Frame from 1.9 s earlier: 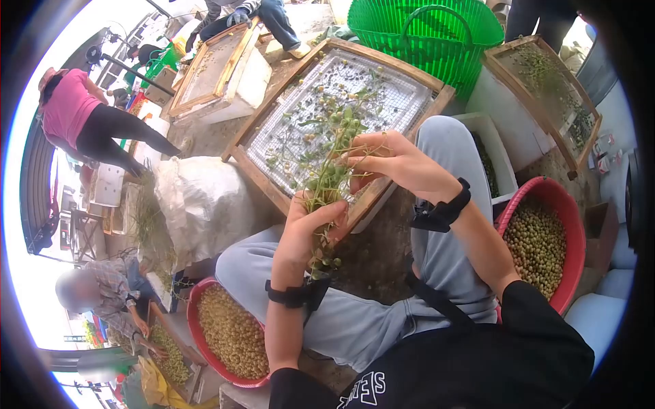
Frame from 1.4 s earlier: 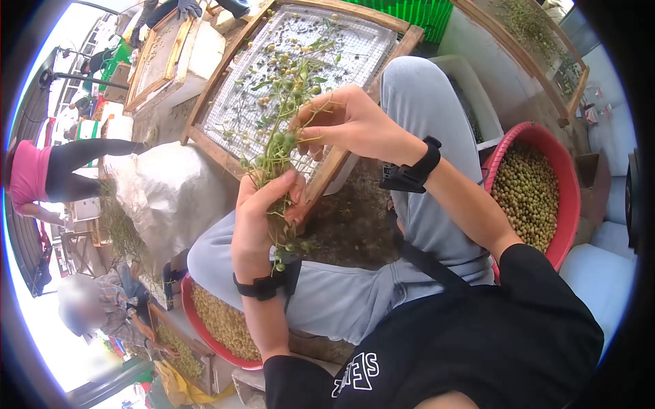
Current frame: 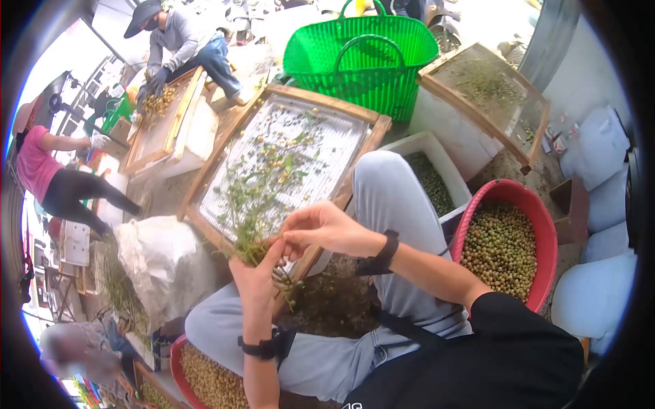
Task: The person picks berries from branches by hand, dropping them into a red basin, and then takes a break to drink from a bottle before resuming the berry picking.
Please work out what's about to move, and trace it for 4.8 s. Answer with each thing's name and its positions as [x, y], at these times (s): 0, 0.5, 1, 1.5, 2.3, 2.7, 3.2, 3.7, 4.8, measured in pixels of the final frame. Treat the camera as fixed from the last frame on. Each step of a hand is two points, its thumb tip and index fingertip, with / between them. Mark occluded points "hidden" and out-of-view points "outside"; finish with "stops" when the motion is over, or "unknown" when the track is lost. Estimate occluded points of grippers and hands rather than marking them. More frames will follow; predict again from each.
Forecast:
bunch of green berry branches: [253, 233] [237, 234] [253, 234] [259, 226] [283, 230] [280, 237] [267, 236] [276, 260] [252, 236]
left hand: [280, 241]/[276, 237] [254, 240]/[254, 242] [274, 246]/[271, 248] [270, 244]/[270, 248] [286, 264]/[293, 278] [285, 273]/[290, 286] [265, 271]/[271, 285] [281, 288]/[284, 301] [258, 267]/[262, 277]
right hand: [288, 234]/[283, 241] [307, 259]/[317, 259] [290, 263]/[286, 248] [352, 159]/[341, 167] [300, 214]/[286, 213] [323, 176]/[311, 182] [328, 178]/[313, 176] [337, 161]/[330, 167] [322, 189]/[314, 190]

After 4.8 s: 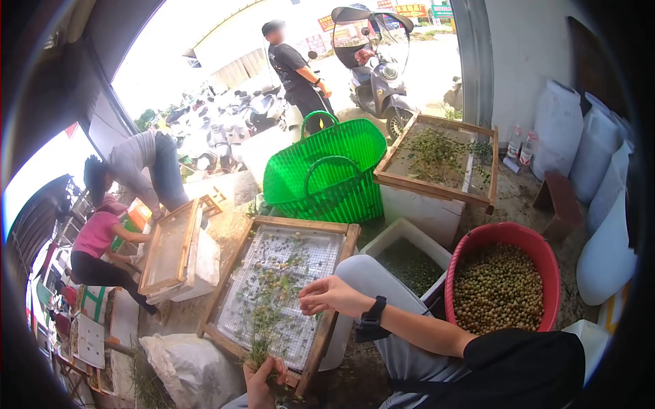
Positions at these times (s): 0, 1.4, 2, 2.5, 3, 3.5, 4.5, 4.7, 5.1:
left hand: [269, 355]/[273, 363] [272, 360]/[276, 365] [275, 344]/[283, 348] [270, 343]/[278, 351] [260, 349]/[268, 351] [278, 351]/[292, 357] [268, 359]/[279, 368] [254, 361]/[264, 372] [257, 361]/[268, 373]
right hand: [305, 297]/[301, 299] [302, 315]/[314, 312] [366, 234]/[361, 235] [408, 233]/[402, 237] [268, 325]/[267, 334] [294, 293]/[281, 297] [289, 313]/[294, 328] [290, 306]/[304, 317] [289, 305]/[294, 316]

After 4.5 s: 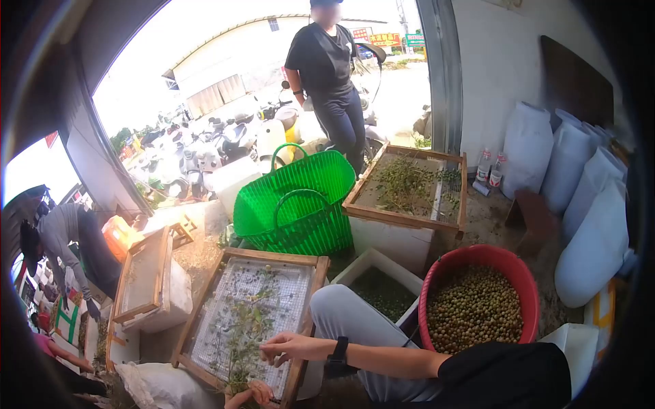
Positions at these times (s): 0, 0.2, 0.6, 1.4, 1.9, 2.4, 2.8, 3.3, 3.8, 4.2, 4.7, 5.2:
bunch of green berry branches: [242, 363] [228, 369] [233, 368] [225, 370] [215, 377] [238, 365] [232, 370] [237, 369] [229, 372] [225, 378] [245, 373] [238, 373]
left hand: [245, 389]/[257, 398] [231, 391]/[243, 402] [234, 391]/[246, 403] [226, 391]/[236, 403] [224, 394]/[236, 404] [248, 389]/[259, 399] [242, 390]/[253, 398] [249, 389]/[257, 397] [241, 393]/[249, 402] [237, 394]/[246, 404] [256, 389]/[263, 397] [240, 390]/[250, 403]
right hand: [262, 344]/[268, 358] [263, 338]/[277, 348] [262, 337]/[268, 348] [274, 316]/[272, 321] [338, 265]/[336, 261] [254, 321]/[247, 327] [269, 333]/[264, 332] [264, 331]/[262, 333] [270, 316]/[270, 318] [334, 263]/[334, 261] [256, 336]/[243, 332] [267, 341]/[269, 343]

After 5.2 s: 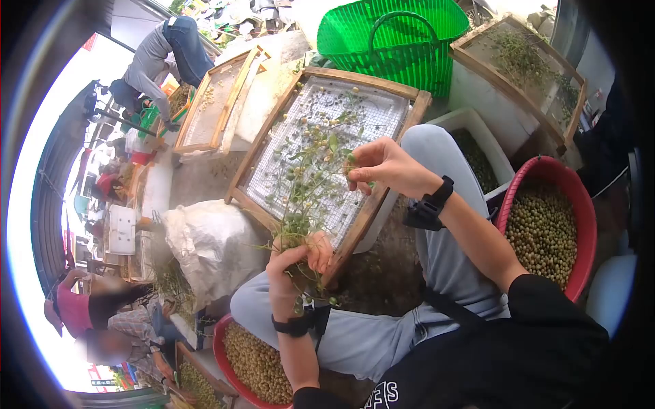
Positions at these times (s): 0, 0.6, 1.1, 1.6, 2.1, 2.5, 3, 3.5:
bunch of green berry branches: [298, 220] [287, 225] [301, 223] [307, 211] [302, 206] [306, 207] [307, 210] [264, 227]
left hand: [295, 247]/[303, 267] [293, 250]/[302, 262] [308, 247]/[314, 263] [307, 243]/[314, 262] [300, 243]/[309, 262] [305, 244]/[317, 264] [308, 242]/[315, 261] [270, 241]/[280, 263]
right hand: [350, 176]/[350, 180] [352, 171]/[354, 182] [351, 162]/[350, 159] [358, 156]/[356, 156] [360, 164]/[358, 164] [357, 164]/[348, 154] [355, 165]/[349, 165] [438, 117]/[433, 110]

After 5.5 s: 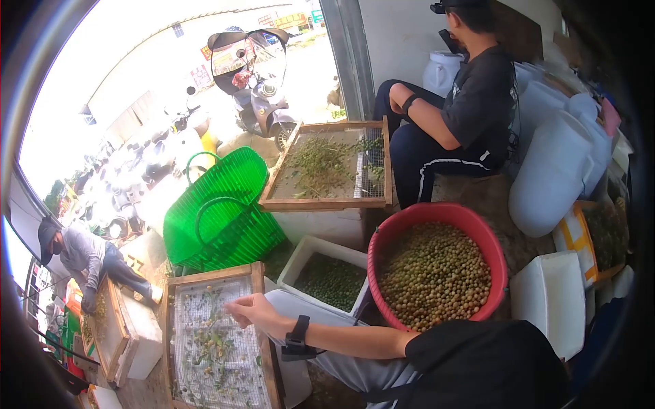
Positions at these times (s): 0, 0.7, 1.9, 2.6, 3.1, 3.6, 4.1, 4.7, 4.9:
bunch of green berry branches: hidden hidden hidden [224, 395] [237, 396] [234, 407] outside outside outside

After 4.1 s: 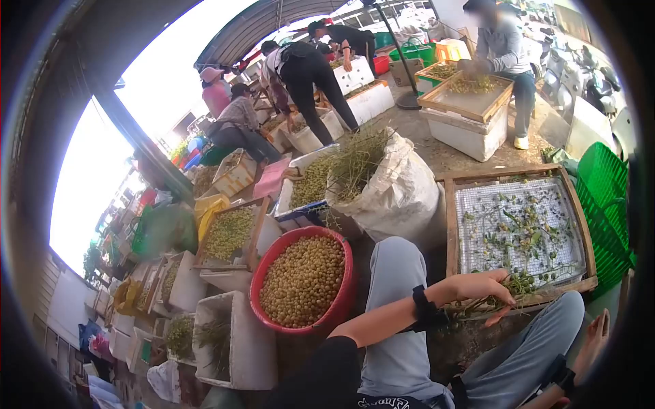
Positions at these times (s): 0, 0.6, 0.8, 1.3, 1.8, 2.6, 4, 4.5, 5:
bunch of green berry branches: [501, 289] [509, 300] [517, 293] [527, 307] [526, 304] [515, 291] [526, 281] stops
left hand: [512, 302]/[498, 312] [515, 307]/[500, 317] [515, 304]/[505, 314] [523, 315]/[507, 329] [518, 314]/[505, 324] [515, 299]/[504, 311] [517, 295]/[500, 310] [512, 300]/[503, 313] [512, 303]/[505, 313]
right hand: [604, 316]/[606, 306] [591, 307]/[599, 296] [546, 298]/[546, 287] [541, 301]/[543, 285] [537, 308]/[544, 297] unknown

